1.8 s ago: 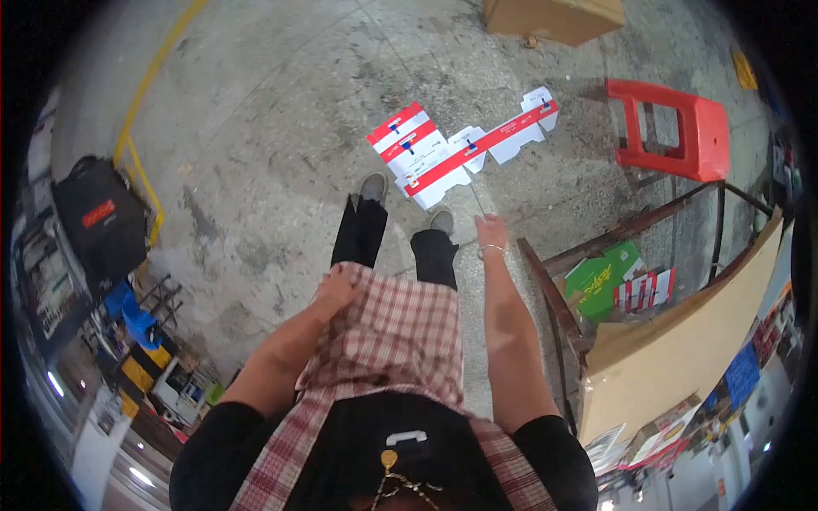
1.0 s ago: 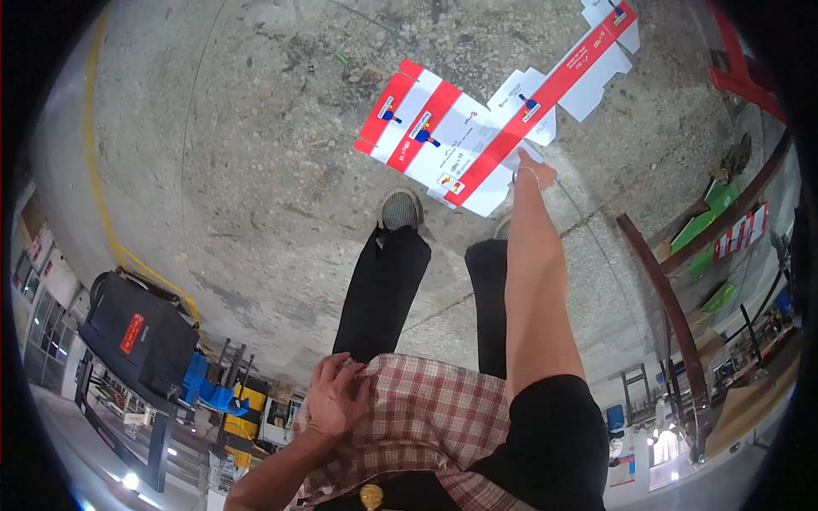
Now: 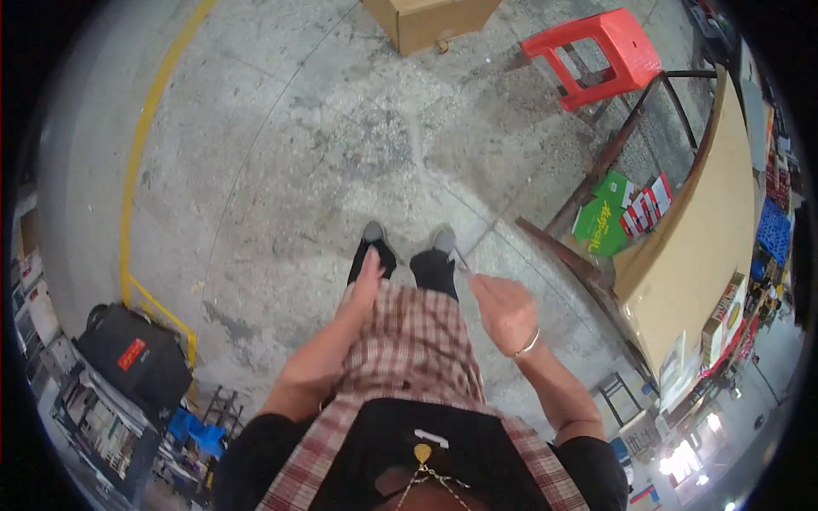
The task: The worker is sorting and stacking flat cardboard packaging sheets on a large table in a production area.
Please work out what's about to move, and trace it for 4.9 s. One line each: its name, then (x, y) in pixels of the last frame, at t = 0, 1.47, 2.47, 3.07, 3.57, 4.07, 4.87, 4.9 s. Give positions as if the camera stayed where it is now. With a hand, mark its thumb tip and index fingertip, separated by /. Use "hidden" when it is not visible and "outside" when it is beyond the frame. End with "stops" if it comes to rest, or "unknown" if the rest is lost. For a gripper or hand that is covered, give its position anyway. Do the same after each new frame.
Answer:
red and white die-cut carton sheet: (460, 261) (493, 310) (605, 437) (612, 462) (619, 466) (641, 471) (666, 411) (667, 408)
left hand: (372, 252)/(373, 252) (428, 205)/(427, 346) (668, 367)/(659, 378) (640, 410)/(636, 407) (638, 418)/(633, 417) (655, 415)/(652, 415) (650, 392)/(647, 390) (649, 391)/(645, 390)
right hand: (484, 301)/(475, 279) (564, 289)/(549, 266) (564, 425)/(566, 418) (541, 468)/(541, 466) (547, 486)/(546, 486) (599, 480)/(600, 480) (657, 429)/(657, 427) (659, 425)/(659, 423)

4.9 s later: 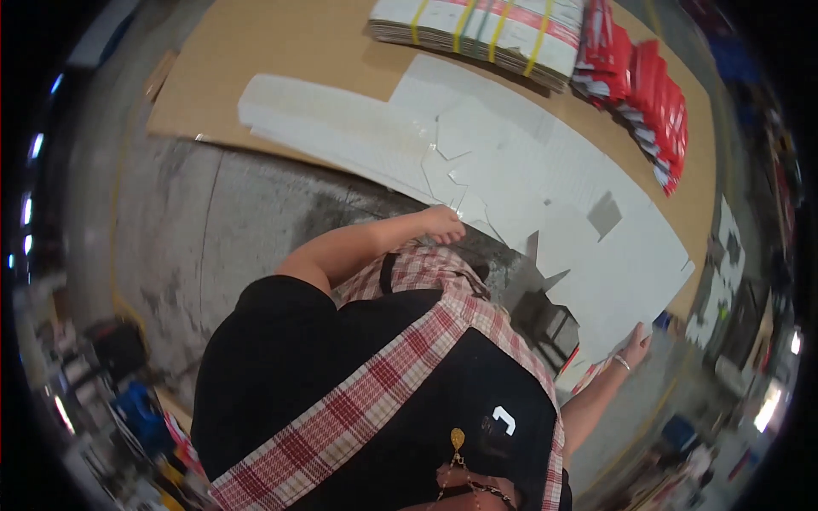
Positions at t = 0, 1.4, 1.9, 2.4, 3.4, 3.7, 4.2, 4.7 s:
red and white die-cut carton sheet: (575, 249) (528, 199) (528, 199) (528, 199) (528, 199) (505, 175) (491, 144) (599, 189)
fanned stack of white carton sheets: (415, 138) (410, 152) (416, 154) (424, 165) (416, 159) (391, 140) (372, 145) (436, 164)
left hand: (463, 230)/(461, 237) (246, 136)/(248, 142) (260, 132)/(264, 131) (274, 150)/(269, 146) (379, 200)/(383, 181) (379, 196)/(372, 171) (382, 197)/(372, 172) (375, 196)/(369, 171)
right hand: (641, 325)/(643, 321) (547, 250)/(524, 257) (542, 258)/(534, 261) (537, 255)/(531, 258) (591, 260)/(607, 273) (565, 237)/(580, 244) (618, 233)/(616, 232) (669, 276)/(677, 271)

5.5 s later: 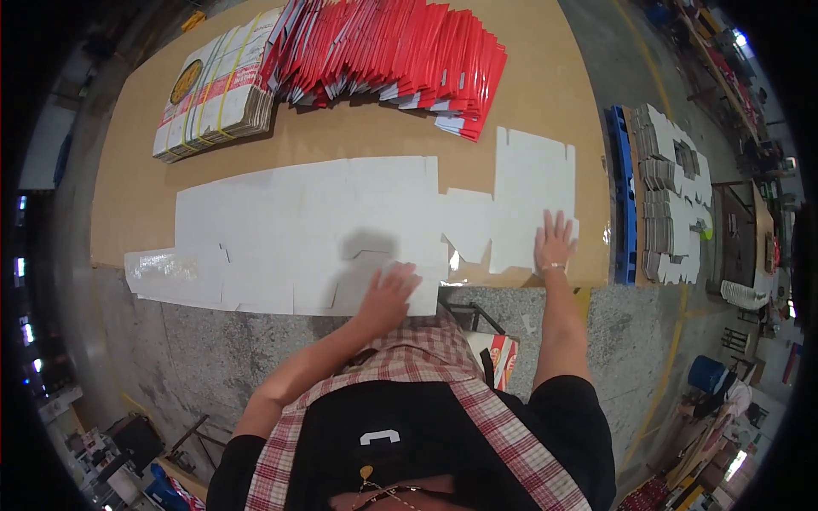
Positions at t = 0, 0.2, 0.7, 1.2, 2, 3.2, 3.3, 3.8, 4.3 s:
red and white die-cut carton sheet: (498, 217) (504, 212) (502, 203) (535, 218) (543, 245) (505, 272) (517, 274) (505, 206) (552, 205)
red and white die-cut carton sheet: hidden hidden hidden hidden (415, 218) (393, 254) (402, 249) (401, 269) (400, 254)
fanned stack of white carton sheets: (294, 236) (294, 236) (294, 236) (294, 236) (294, 236) (266, 229) (266, 218) (272, 253) (262, 245)
left hand: (403, 305)/(413, 277) (436, 313)/(451, 289) (490, 308)/(499, 294) (487, 304)/(502, 289) (276, 223)/(278, 231) (274, 273)/(266, 272) (273, 272)/(266, 271) (275, 325)/(261, 318) (267, 316)/(254, 308)
right hand: (534, 233)/(541, 212) (551, 240)/(558, 220) (562, 238)/(569, 217) (572, 218)/(578, 198) (532, 257)/(535, 227) (556, 252)/(548, 235) (552, 252)/(543, 235) (550, 206)/(537, 187) (572, 208)/(568, 184)

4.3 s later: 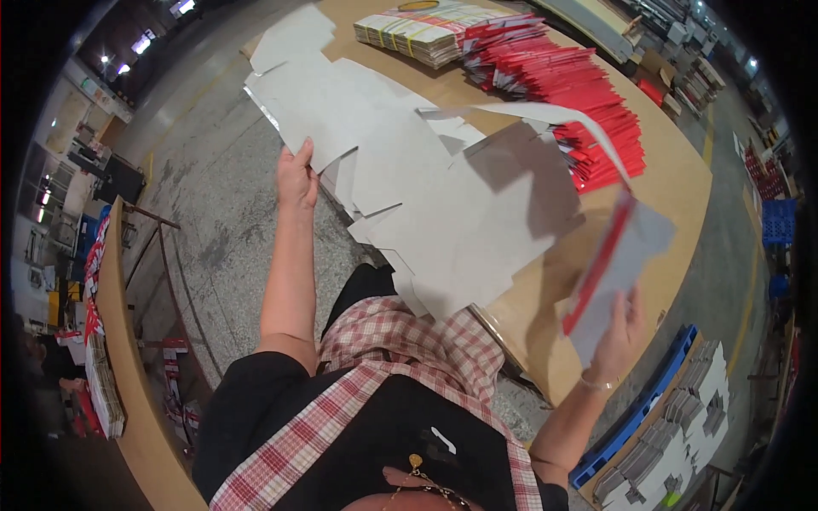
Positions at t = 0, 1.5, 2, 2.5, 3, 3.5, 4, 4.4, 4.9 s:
red and white die-cut carton sheet: (611, 211) (626, 297) (585, 263) (560, 328) (564, 331) (560, 354) (572, 378) (566, 331) (560, 340)
red and white die-cut carton sheet: (441, 204) (479, 227) stops
fanned stack of white carton sheets: (358, 121) (386, 151) stops
left hand: (308, 139)/(307, 128) (543, 265)/(580, 231) (496, 181)/(530, 176) (492, 367)/(539, 349) (537, 359)/(545, 347) (509, 335)/(544, 330) (500, 387)/(541, 376) (462, 334)/(494, 292) (475, 306)/(506, 296)
right hand: (619, 296)/(629, 277) (634, 429)/(644, 413) (591, 428)/(609, 411) (552, 425)/(566, 397) (577, 395)/(609, 392) (532, 379)/(540, 375) (543, 391)/(535, 388) (516, 344)/(536, 322) (505, 352)/(522, 332)

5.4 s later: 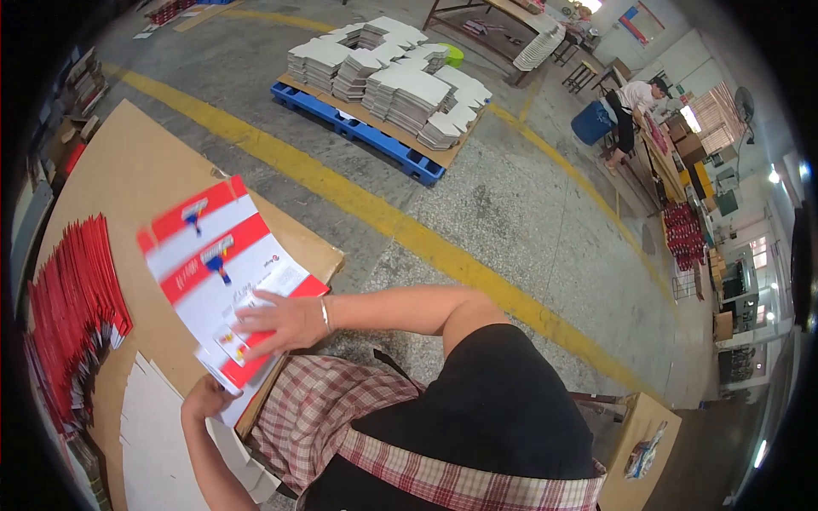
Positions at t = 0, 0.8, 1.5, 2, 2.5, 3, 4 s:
red and white die-cut carton sheet: (230, 287) (239, 319) (239, 312) (243, 310) (233, 305) (240, 237) (114, 301)
left hand: (236, 395)/(227, 394) (240, 431)/(234, 422) (247, 377)/(227, 351) (257, 367)/(231, 348) (231, 328)/(200, 318) (248, 353)/(218, 342) (252, 345)/(234, 337)
right hand: (280, 352)/(252, 352) (305, 340)/(268, 318) (295, 346)/(266, 351) (298, 352)/(271, 358) (300, 317)/(270, 328) (303, 188)/(280, 174) (255, 433)/(222, 462)

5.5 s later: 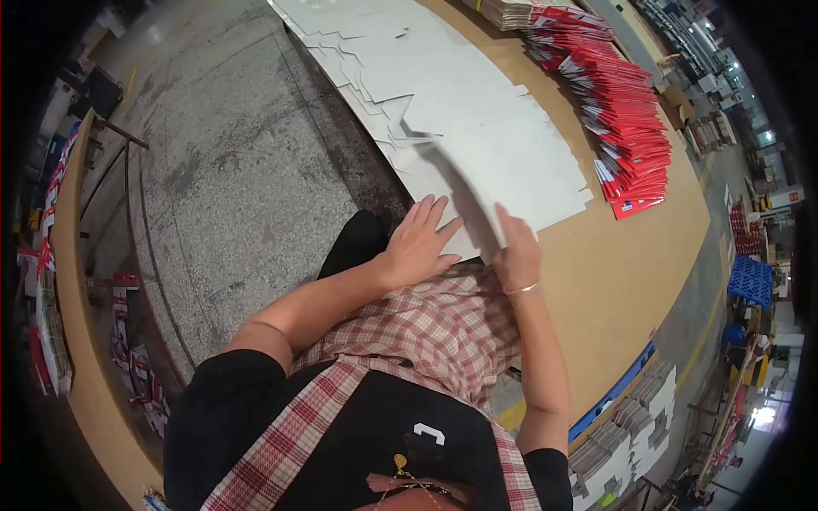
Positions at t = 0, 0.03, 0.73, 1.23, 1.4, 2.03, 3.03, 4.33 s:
red and white die-cut carton sheet: (492, 166) (496, 157) (548, 279) (555, 294) (557, 302) (547, 325) (559, 318) (564, 324)
left hand: (456, 255)/(457, 218) (457, 255)/(459, 216) (504, 345)/(547, 324) (549, 352)/(548, 341) (520, 347)/(536, 342) (512, 374)/(542, 367) (504, 299)/(527, 286) (537, 235)/(536, 192)
right hand: (506, 239)/(498, 206) (513, 236)/(507, 202) (548, 406)/(561, 388) (588, 374)/(609, 380) (552, 359)/(555, 353) (543, 380)/(533, 376) (539, 353)/(556, 332) (534, 356)/(553, 331)

